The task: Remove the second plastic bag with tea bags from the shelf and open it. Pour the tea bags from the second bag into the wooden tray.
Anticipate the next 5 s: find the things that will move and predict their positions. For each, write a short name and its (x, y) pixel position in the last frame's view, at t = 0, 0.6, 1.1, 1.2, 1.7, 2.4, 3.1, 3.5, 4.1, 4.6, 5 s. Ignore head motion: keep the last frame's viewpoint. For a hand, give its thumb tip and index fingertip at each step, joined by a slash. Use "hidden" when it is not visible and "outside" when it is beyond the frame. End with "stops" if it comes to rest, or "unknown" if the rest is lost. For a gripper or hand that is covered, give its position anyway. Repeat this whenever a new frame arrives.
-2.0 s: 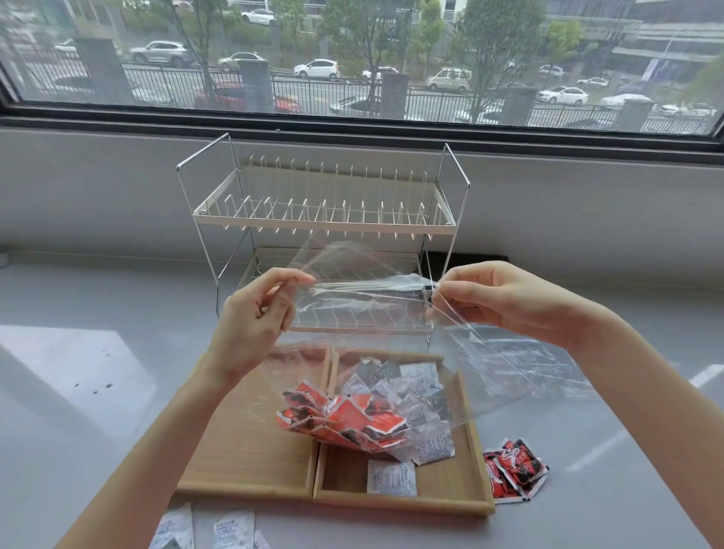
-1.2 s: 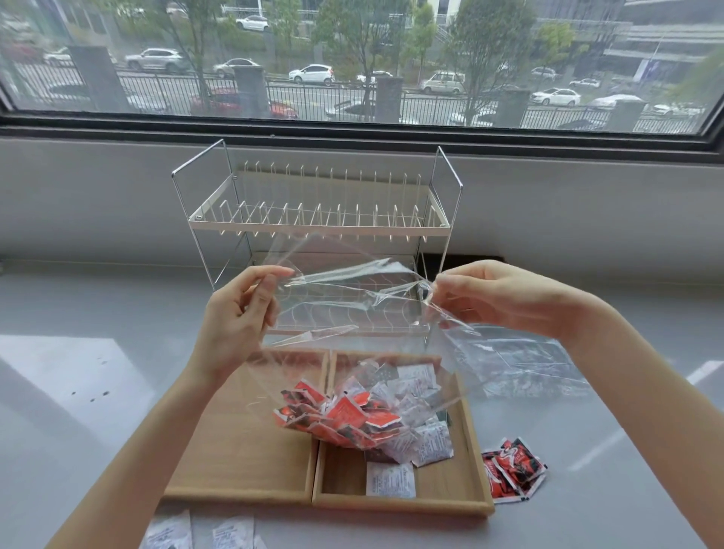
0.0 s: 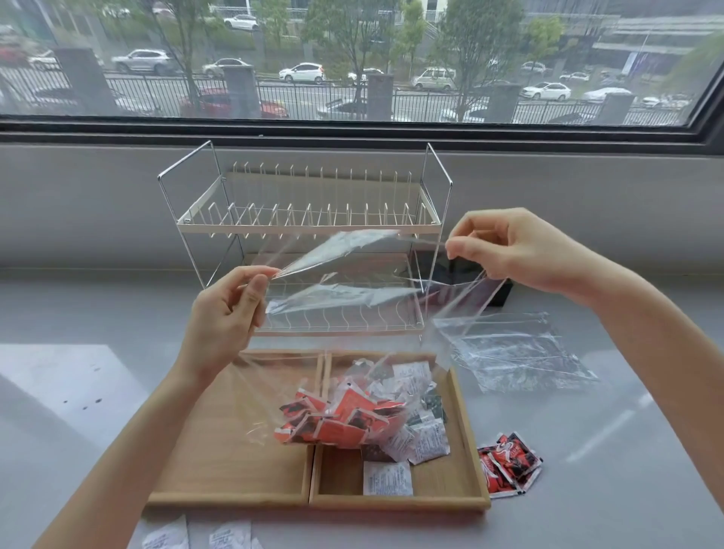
clear plastic bag: (360, 331) (353, 327) (338, 335) (340, 337) (330, 330) (330, 331) (257, 371) (226, 457) (227, 437) (215, 373) (214, 314)
large bunch of red tea bags: (340, 414) (338, 414) (335, 414) (337, 413) (339, 410) (340, 408) (279, 448) (264, 505) (244, 422) (242, 406) (238, 419)
left hand: (261, 272)/(280, 270) (253, 253)/(273, 255) (241, 256)/(261, 261) (240, 255)/(259, 259) (280, 405)/(253, 350) (295, 406)/(286, 398) (206, 454)/(200, 457) (183, 512)/(173, 547) (150, 446)/(164, 456) (103, 346)/(122, 345) (69, 282)/(75, 290)
right hand: (443, 246)/(447, 262) (472, 258)/(451, 230) (374, 402)/(368, 369) (374, 397)/(369, 378) (369, 372)/(363, 370) (354, 428)/(361, 376) (300, 440)/(302, 438) (279, 474)/(291, 496) (310, 405)/(299, 404) (299, 296)/(285, 302) (311, 222)/(290, 231)

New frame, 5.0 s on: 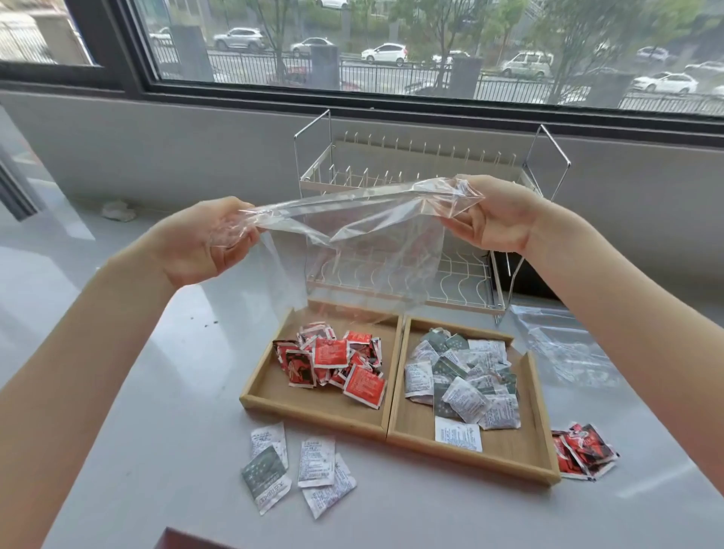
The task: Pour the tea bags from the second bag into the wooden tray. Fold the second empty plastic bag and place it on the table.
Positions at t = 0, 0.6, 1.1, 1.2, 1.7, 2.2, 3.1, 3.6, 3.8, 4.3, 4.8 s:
clear plastic bag: (353, 249) (409, 257) (430, 352) (428, 369) (428, 360) (424, 359) (504, 322) (615, 340) (627, 339) (606, 353) (602, 352)
left hand: (255, 206)/(264, 212) (323, 245)/(325, 222) (379, 361)/(373, 359) (383, 365)/(375, 380) (365, 326)/(366, 338) (353, 307)/(361, 310) (406, 259)/(406, 253) (514, 282)/(519, 285) (537, 284)/(539, 287) (532, 298)/(519, 295) (535, 301)/(516, 290)
right hand: (442, 182)/(426, 187) (487, 226)/(480, 210) (498, 369)/(505, 345) (493, 389)/(501, 369) (495, 347)/(504, 340) (505, 334)/(508, 311) (620, 268)/(615, 262) (701, 284)/(693, 282) (704, 287)/(696, 284) (664, 316)/(655, 313) (646, 310)/(647, 303)

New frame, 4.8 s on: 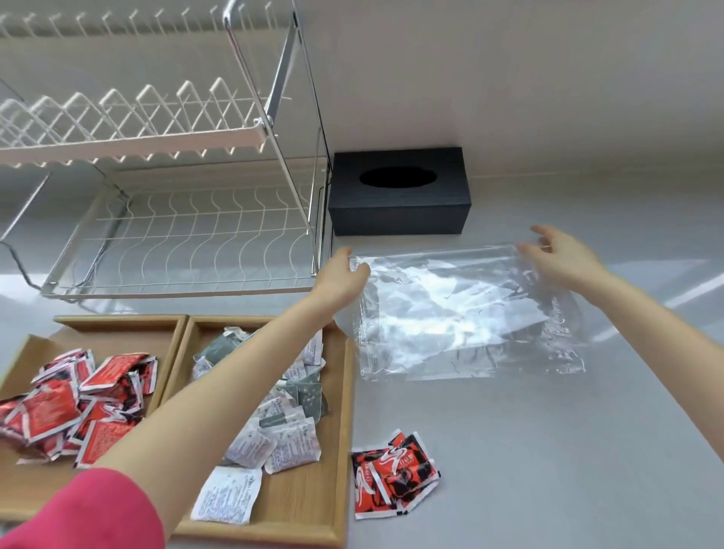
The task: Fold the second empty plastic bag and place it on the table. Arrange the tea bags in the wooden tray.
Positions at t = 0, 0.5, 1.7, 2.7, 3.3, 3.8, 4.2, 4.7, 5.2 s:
small bunch of red tea bags: (393, 475) (393, 475) (396, 479) (177, 456) (56, 431) (55, 460) (6, 484) stops
left hand: (362, 261)/(348, 243) (369, 347)/(368, 309) (375, 475)/(370, 454) (101, 457)/(108, 445) (7, 428)/(23, 408) (14, 431)/(27, 395) outside outside/(4, 514) outside
right hand: (518, 241)/(529, 224) (463, 318)/(457, 281) (397, 482)/(398, 469) (190, 427)/(198, 413) (72, 410)/(90, 387) (77, 419)/(85, 396) outside outside outside

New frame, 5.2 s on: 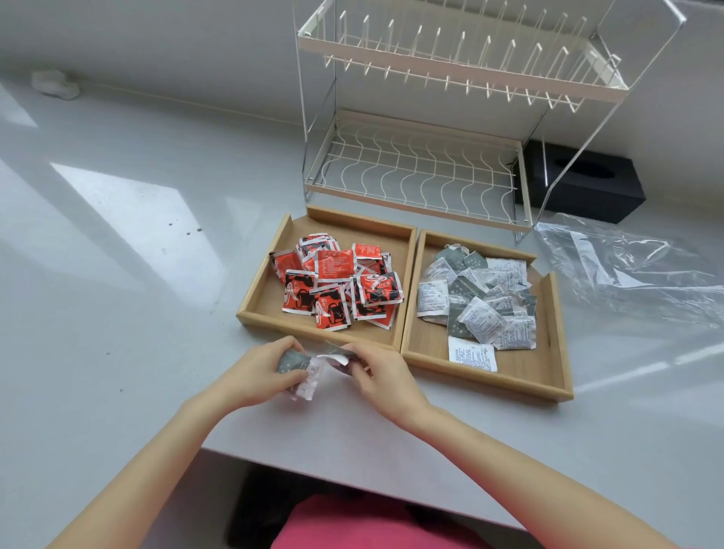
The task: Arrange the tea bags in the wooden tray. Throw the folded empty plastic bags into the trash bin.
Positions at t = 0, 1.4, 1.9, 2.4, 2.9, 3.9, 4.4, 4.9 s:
clear plastic bag: (631, 269) (631, 269) (631, 269) (631, 269) (631, 269) (595, 286) (616, 300) (638, 284)
clear plastic bag: (629, 273) (629, 273) (629, 273) (629, 273) (629, 273) (587, 291) (608, 305) (630, 289)
green and white tea bags: (299, 371) (460, 322) (456, 327) (456, 327) (456, 327) hidden hidden hidden
white and green tea bags: (339, 359) (489, 326) (489, 328) (489, 328) (489, 328) hidden hidden hidden
left hand: (307, 369)/(302, 360) (457, 324)/(456, 290) (471, 269)/(463, 228) (529, 229)/(532, 180) (651, 236)/(637, 200) (605, 243)/(589, 229) (631, 248)/(619, 246) (650, 244)/(659, 248)
right hand: (353, 358)/(335, 351) (498, 315)/(497, 295) (507, 297)/(507, 260) (591, 249)/(599, 205) (702, 261)/(699, 235) (643, 253)/(628, 238) (665, 239)/(652, 241) (714, 243)/outside

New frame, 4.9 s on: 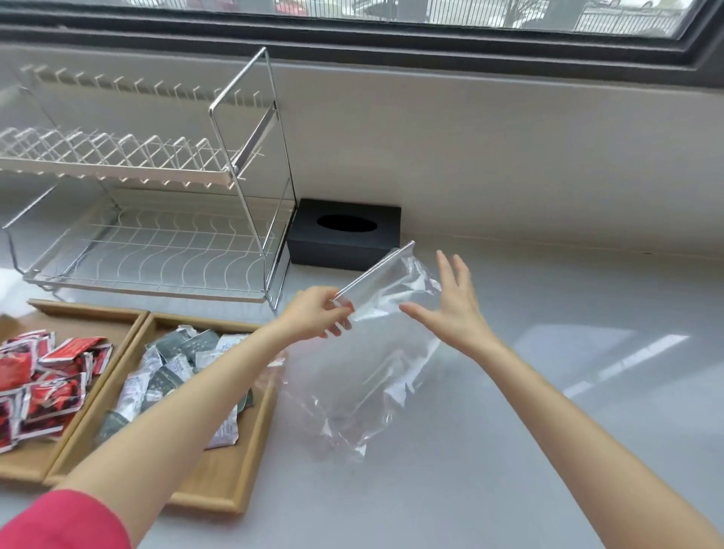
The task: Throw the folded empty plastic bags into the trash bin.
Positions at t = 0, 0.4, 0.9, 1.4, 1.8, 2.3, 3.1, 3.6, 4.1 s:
clear plastic bag: (362, 351) (349, 365) (298, 413) (181, 504) outside outside outside outside outside
clear plastic bag: (364, 354) (353, 369) (300, 420) (180, 514) outside outside outside outside outside
left hand: (348, 310)/(352, 315) (313, 335)/(318, 335) (245, 389)/(243, 403) (107, 487)/(103, 506) outside outside outside outside outside
right hand: (400, 305)/(441, 255) (389, 358)/(393, 348) (337, 409)/(334, 405) (235, 499)/(239, 506) outside outside outside outside outside

